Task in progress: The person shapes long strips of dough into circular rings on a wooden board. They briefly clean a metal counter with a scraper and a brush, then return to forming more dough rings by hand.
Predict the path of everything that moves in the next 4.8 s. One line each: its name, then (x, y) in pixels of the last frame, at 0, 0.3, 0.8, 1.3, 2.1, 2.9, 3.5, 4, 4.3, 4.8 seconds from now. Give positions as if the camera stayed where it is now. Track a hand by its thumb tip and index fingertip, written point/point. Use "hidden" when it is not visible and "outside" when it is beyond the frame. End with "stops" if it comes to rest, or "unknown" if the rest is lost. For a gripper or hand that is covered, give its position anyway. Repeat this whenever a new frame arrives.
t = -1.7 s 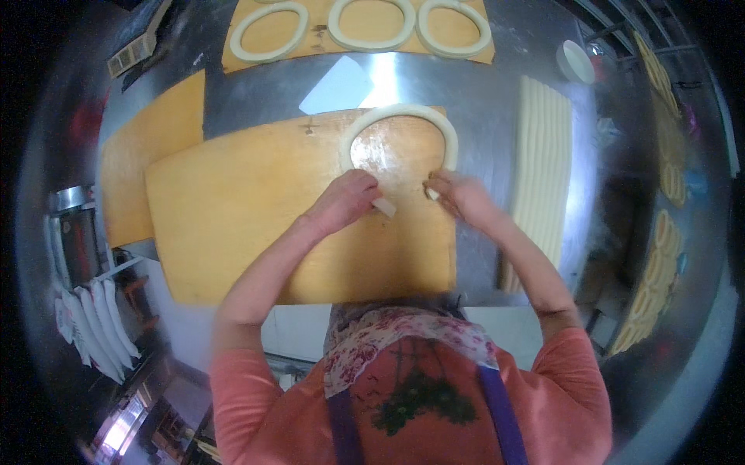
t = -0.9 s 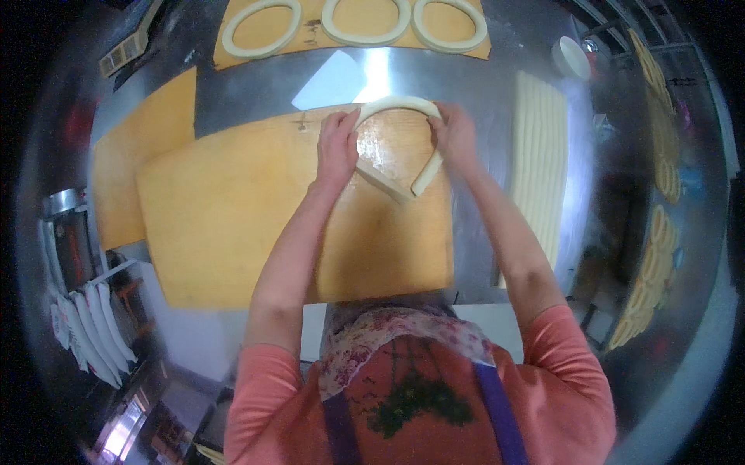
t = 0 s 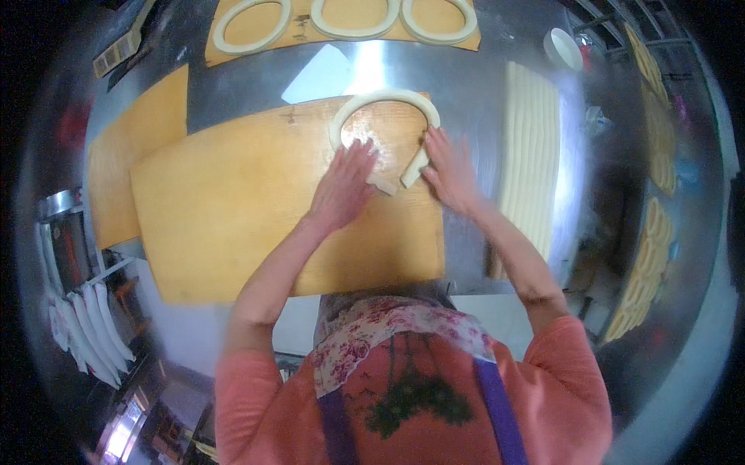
left hand: (371, 192)/(375, 160) (368, 183)/(364, 150) (386, 132)/(377, 99) (382, 125)/(384, 94) (389, 190)/(390, 178) (400, 191)/(401, 176) (388, 191)/(393, 177) (389, 183)/(390, 175) (386, 178)/(382, 171) (390, 177)/(389, 171)
right hand: (427, 168)/(429, 135) (426, 170)/(428, 137) (405, 130)/(417, 99) (387, 122)/(393, 91) (414, 200)/(402, 175) (417, 191)/(410, 176) (406, 180)/(405, 170) (408, 179)/(403, 171) (406, 175)/(406, 173) (403, 174)/(403, 174)

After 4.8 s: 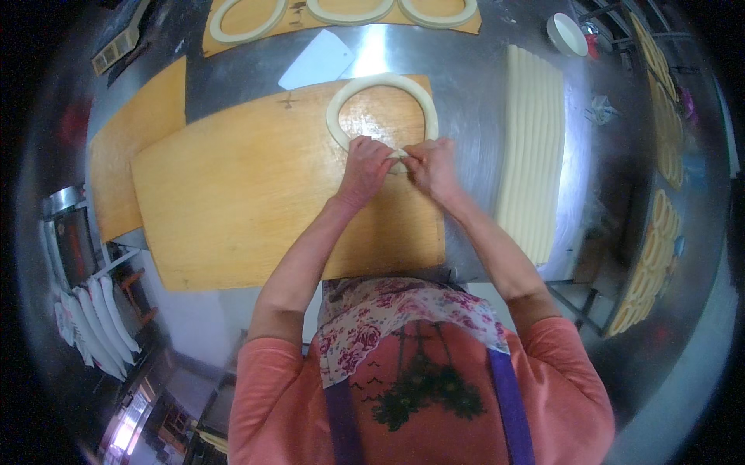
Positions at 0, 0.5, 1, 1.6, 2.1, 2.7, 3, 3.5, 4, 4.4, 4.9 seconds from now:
left hand: (394, 161)/(392, 155) (381, 168)/(385, 156) (378, 164)/(384, 155) (384, 182)/(387, 165) (386, 169)/(387, 157) (390, 171)/(391, 159) (390, 172)/(392, 162) (379, 172)/(386, 159) (379, 171)/(386, 156) (378, 161)/(392, 137) (394, 158)/(397, 148)
right hand: (407, 158)/(406, 158) (402, 167)/(403, 154) (392, 167)/(396, 161) (415, 184)/(408, 167) (407, 166)/(405, 154) (407, 168)/(403, 160) (406, 170)/(400, 160) (400, 174)/(399, 161) stops

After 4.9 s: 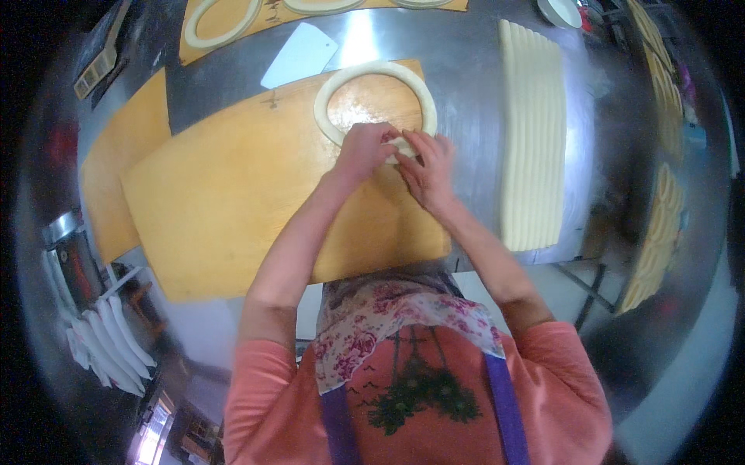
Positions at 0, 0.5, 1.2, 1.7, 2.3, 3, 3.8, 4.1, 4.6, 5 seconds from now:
pale dough strip: (374, 67) (373, 67) (370, 66) (371, 66) (372, 66) (367, 67) (388, 183) (386, 184) (377, 179) (383, 168)
left hand: (392, 148)/(395, 137) (396, 144)/(394, 138) (381, 145)/(396, 131) (391, 149)/(394, 138) (396, 162)/(400, 145) (327, 108)/(310, 92) (369, 103)/(367, 85) (374, 93)/(369, 76) (366, 98)/(367, 81) (363, 95)/(367, 74)
right hand: (404, 167)/(401, 155) (438, 168)/(437, 154) (400, 165)/(403, 155) (420, 164)/(418, 150) (428, 116)/(442, 100) (413, 92)/(426, 81) (406, 102)/(414, 81) (391, 94)/(396, 78) (555, 36)/(562, 21) (563, 26)/(572, 20)

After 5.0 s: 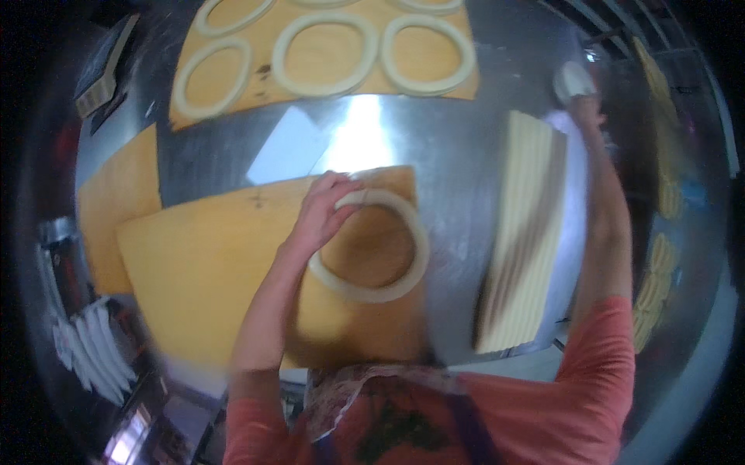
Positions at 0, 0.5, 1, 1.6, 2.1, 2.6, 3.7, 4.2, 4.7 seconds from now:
pale dough strip: (368, 295) (357, 308) (360, 309) (361, 307) stops
left hand: (346, 211)/(351, 188) (337, 219)/(338, 199) (339, 216)/(341, 196) (341, 214)/(343, 194) (343, 216)/(343, 197) (347, 212)/(347, 198) (346, 214)/(343, 207) stops
right hand: (558, 99)/(567, 90) (377, 234)/(369, 200) (353, 232)/(356, 201) (376, 236)/(357, 211) (381, 224)/(363, 206) (365, 216)/(368, 200) (363, 218)/(361, 204) (362, 217)/(361, 207) (356, 218)/(359, 203)

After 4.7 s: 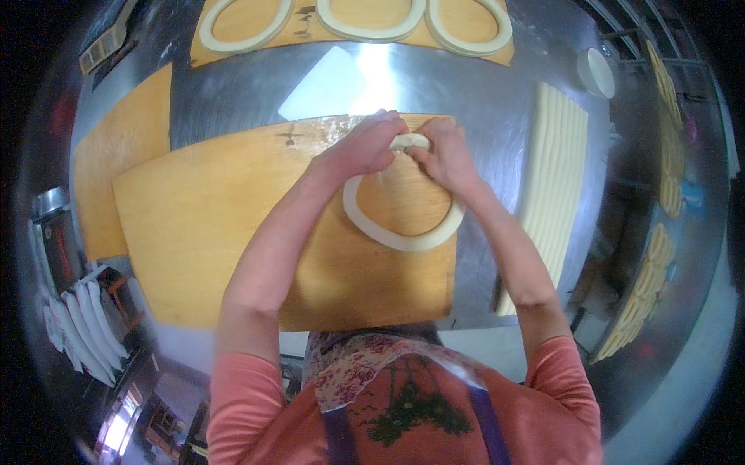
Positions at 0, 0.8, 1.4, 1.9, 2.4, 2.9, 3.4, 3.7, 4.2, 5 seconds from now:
left hand: (387, 148)/(400, 140) (395, 155)/(405, 128) (398, 142)/(398, 118) (387, 146)/(385, 123) (400, 137)/(405, 112) (375, 155)/(370, 119) (386, 250)/(396, 230) (386, 232)/(392, 206) (374, 138)/(369, 112) (406, 122)/(402, 112)
right hand: (411, 152)/(414, 138) (416, 146)/(422, 138) (437, 147)/(447, 130) (444, 168)/(454, 147) (427, 140)/(436, 119) (441, 149)/(452, 126) (437, 249)/(431, 223) (442, 231)/(450, 198) (450, 175)/(465, 152) (420, 128)/(424, 114)

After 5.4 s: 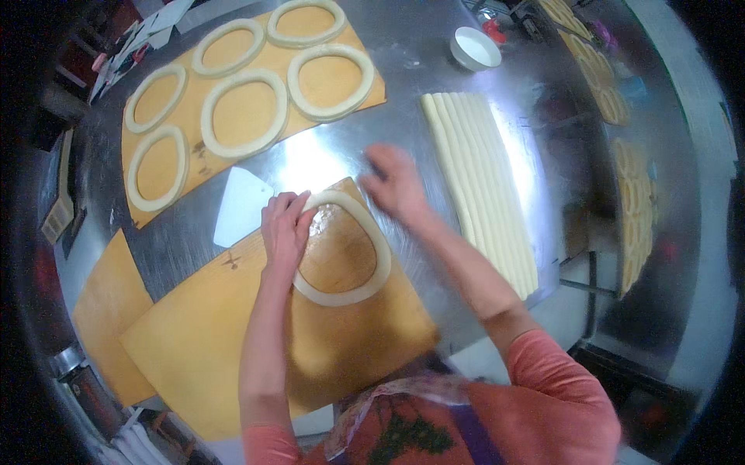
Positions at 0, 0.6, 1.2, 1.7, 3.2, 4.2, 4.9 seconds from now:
pale dough strip: (349, 298) (359, 302) (359, 302) (359, 302) (359, 302) (356, 281) (353, 288)
pale dough strip: (451, 192) (476, 247) (481, 250) (405, 295) (361, 303) (367, 304) (367, 304)
left hand: (315, 212)/(307, 189) (376, 200)/(382, 169) (435, 200)/(435, 189) (356, 354)/(350, 333) (342, 362)/(326, 361) (298, 252)/(280, 233) (292, 257)/(273, 237)
right hand: (369, 174)/(371, 153) (391, 179)/(392, 143) (466, 295)/(482, 265) (465, 301)/(467, 286) (428, 310)/(436, 295) (365, 219)/(376, 195) (378, 231)/(383, 205)

